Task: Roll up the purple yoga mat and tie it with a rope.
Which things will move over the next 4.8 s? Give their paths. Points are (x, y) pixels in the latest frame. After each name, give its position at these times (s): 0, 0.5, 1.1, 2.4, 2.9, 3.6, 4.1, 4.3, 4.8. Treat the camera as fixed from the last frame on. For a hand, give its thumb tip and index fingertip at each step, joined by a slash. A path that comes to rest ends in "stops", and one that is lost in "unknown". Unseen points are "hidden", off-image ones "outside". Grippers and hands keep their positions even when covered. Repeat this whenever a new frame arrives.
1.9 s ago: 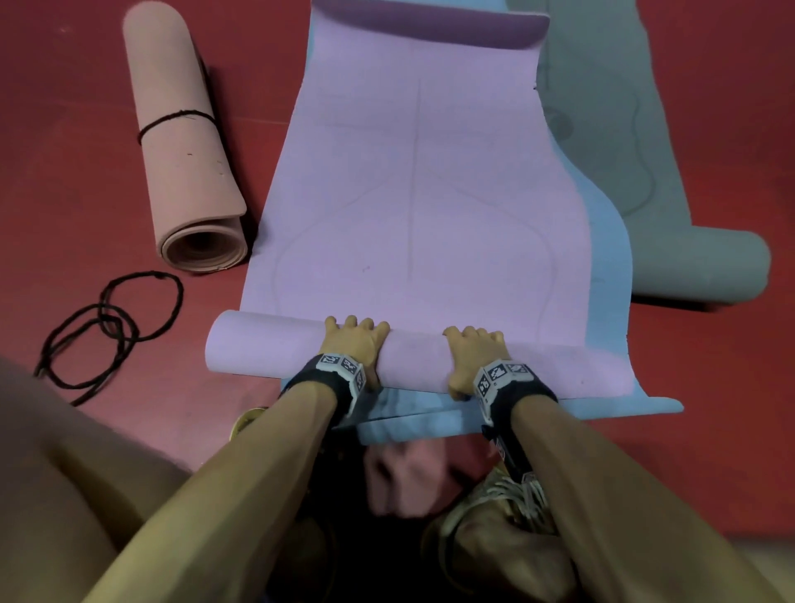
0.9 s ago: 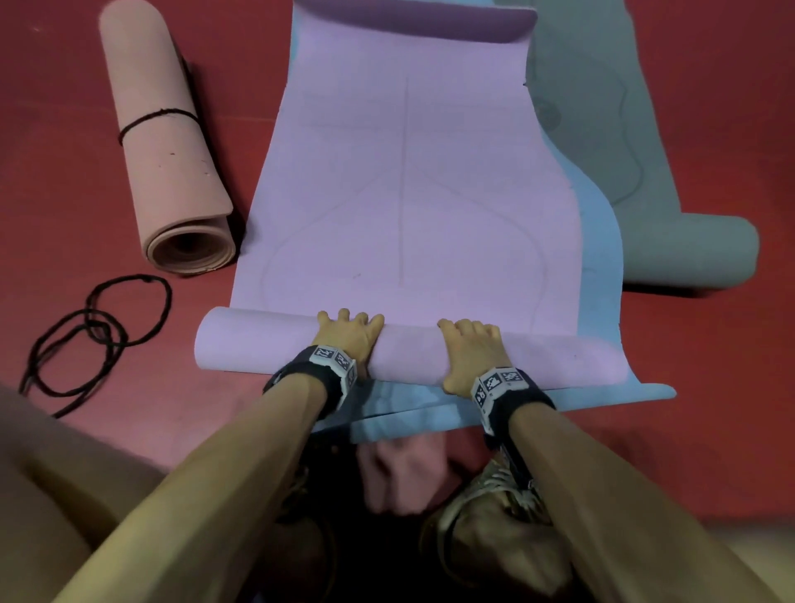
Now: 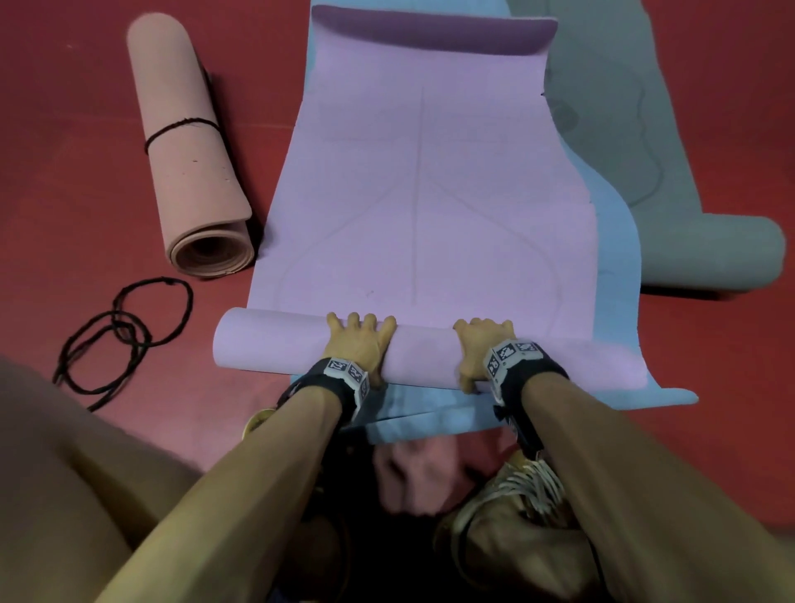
purple yoga mat: (425, 219) (422, 223) (423, 222) (419, 230) (421, 230) (429, 241) (424, 236) (426, 233) (424, 241)
left hand: (378, 381)/(385, 323) (378, 391)/(383, 334) (381, 383)/(387, 332) (381, 398)/(387, 336) (378, 386)/(385, 336) (394, 404)/(396, 332) (391, 387)/(398, 351) (394, 395)/(395, 335) (385, 388)/(396, 340)

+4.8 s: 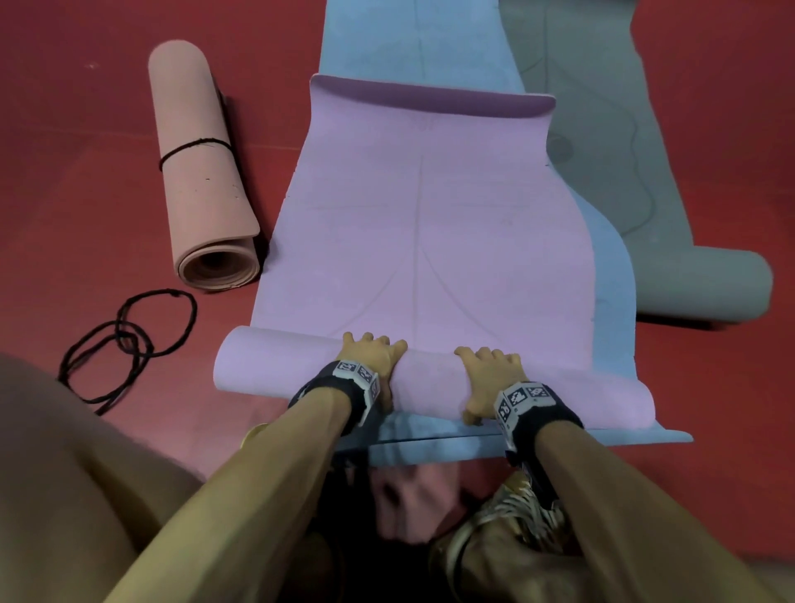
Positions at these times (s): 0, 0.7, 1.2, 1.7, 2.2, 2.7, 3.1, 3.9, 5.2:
purple yoga mat: (426, 262) (428, 269) (423, 272) (429, 273) (426, 273) (429, 275) (425, 275) (427, 277) (431, 283)
left hand: (384, 406)/(396, 358) (385, 424)/(395, 356) (376, 417)/(396, 376) (384, 420)/(397, 357) (384, 416)/(397, 360) (380, 415)/(398, 357) (385, 416)/(397, 355) (384, 410)/(400, 366) (385, 426)/(399, 352)
right hand: (469, 422)/(461, 357) (466, 428)/(457, 374) (462, 434)/(459, 369) (465, 428)/(454, 380) (459, 429)/(454, 368) (462, 429)/(450, 369) (459, 428)/(459, 364) (455, 432)/(459, 348) (464, 428)/(466, 371)

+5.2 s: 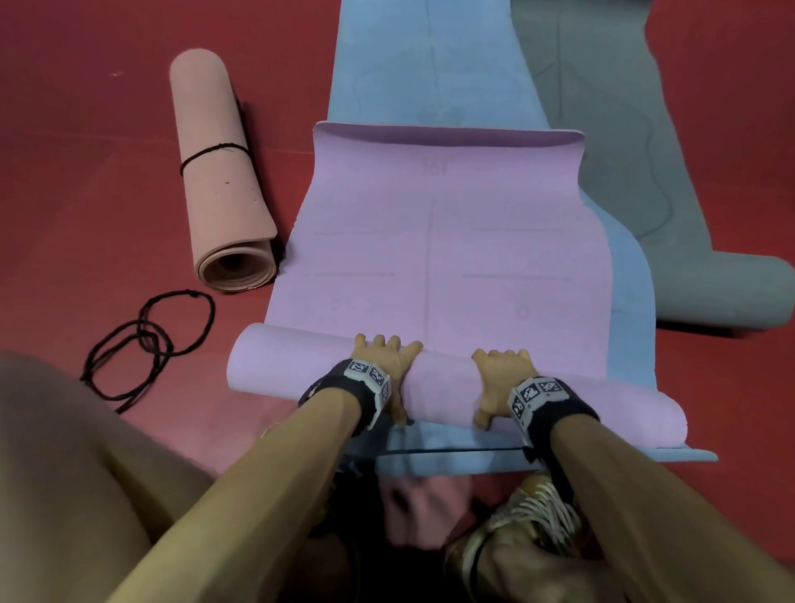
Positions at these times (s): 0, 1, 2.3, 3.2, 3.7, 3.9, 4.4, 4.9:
purple yoga mat: (446, 285) (444, 292) (449, 293) stops
left hand: (401, 427)/(414, 354) (402, 427)/(416, 363) (401, 427)/(410, 361) (399, 437)/(412, 362) (397, 429)/(414, 380) (401, 427)/(414, 370) (398, 424)/(416, 380) (407, 429)/(419, 362)
right hand: (480, 431)/(481, 374) (485, 436)/(469, 372) (482, 430)/(466, 374) (480, 434)/(474, 377) (471, 445)/(474, 366) (471, 437)/(475, 380) (471, 437)/(468, 370) (470, 427)/(467, 377)

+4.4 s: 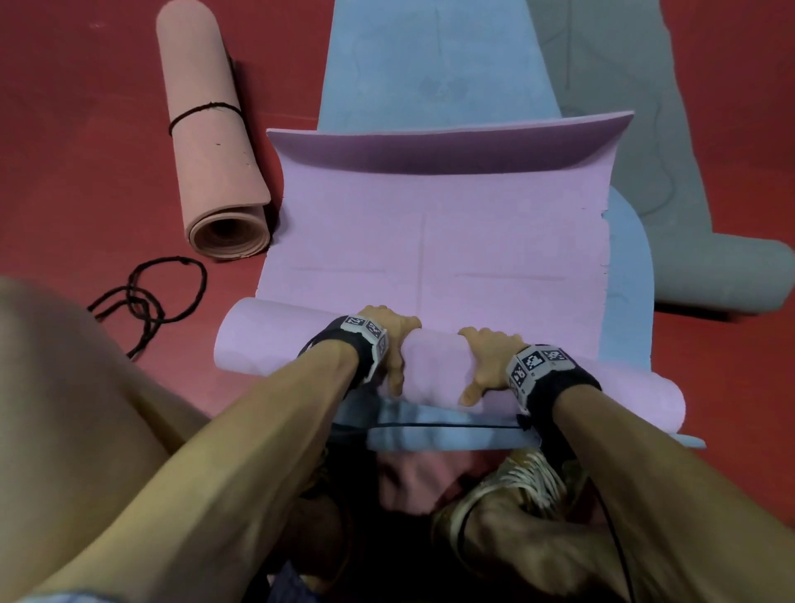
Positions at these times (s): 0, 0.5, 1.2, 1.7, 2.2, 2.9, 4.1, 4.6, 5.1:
purple yoga mat: (442, 271) (444, 270) (446, 278) (447, 286) (460, 302) (472, 305) (466, 311) (461, 314) (460, 317)
left hand: (391, 394)/(410, 352) (400, 399)/(413, 334) (397, 399)/(412, 357) (397, 397)/(414, 336) (413, 400)/(432, 355) (416, 403)/(435, 333) (411, 397)/(429, 349) (416, 389)/(432, 330) (410, 392)/(423, 340)
right hand: (463, 408)/(462, 344) (462, 399)/(461, 351) (460, 412)/(464, 337) (468, 397)/(467, 360) (475, 409)/(476, 355) (481, 389)/(476, 361) (479, 400)/(471, 355) (478, 397)/(472, 340) (480, 397)/(470, 333)

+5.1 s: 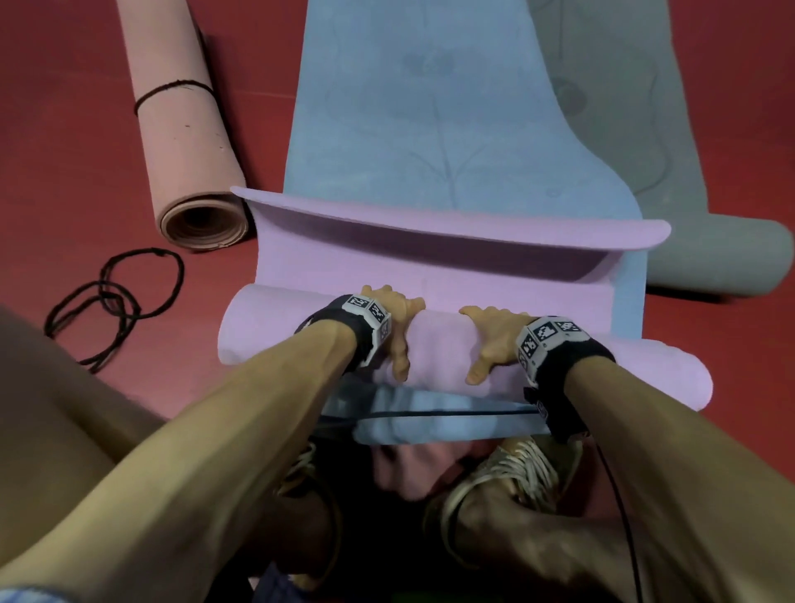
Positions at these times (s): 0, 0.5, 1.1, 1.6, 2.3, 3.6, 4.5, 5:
purple yoga mat: (448, 305) (447, 317) (447, 327) (450, 329) (446, 337) (449, 334) (449, 326) (447, 304)
left hand: (397, 384)/(411, 329) (403, 390)/(416, 323) (398, 387)/(413, 343) (392, 392)/(413, 313) (399, 379)/(412, 326) (386, 368)/(410, 303) (402, 369)/(412, 284) (413, 331)/(415, 269)
right hand: (469, 386)/(459, 320) (468, 388)/(466, 340) (462, 399)/(459, 321) (466, 382)/(464, 348) (458, 389)/(465, 339) (451, 373)/(452, 325) (452, 349)/(450, 304) (450, 345)/(456, 267)

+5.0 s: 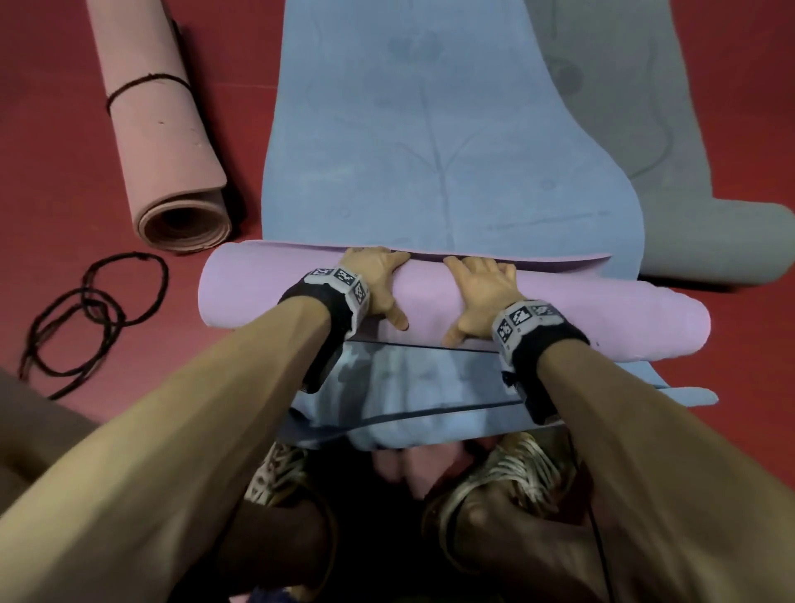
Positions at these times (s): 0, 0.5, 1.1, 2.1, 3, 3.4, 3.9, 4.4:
purple yoga mat: (441, 300) (447, 290) (422, 248) (423, 71) outside outside (764, 188) (738, 185)
left hand: (406, 329)/(406, 264) (398, 325)/(400, 250) (326, 164)/(299, 121) unknown
right hand: (445, 342)/(449, 260) (436, 330)/(437, 236) (417, 292)/(437, 199) (407, 14)/outside unknown

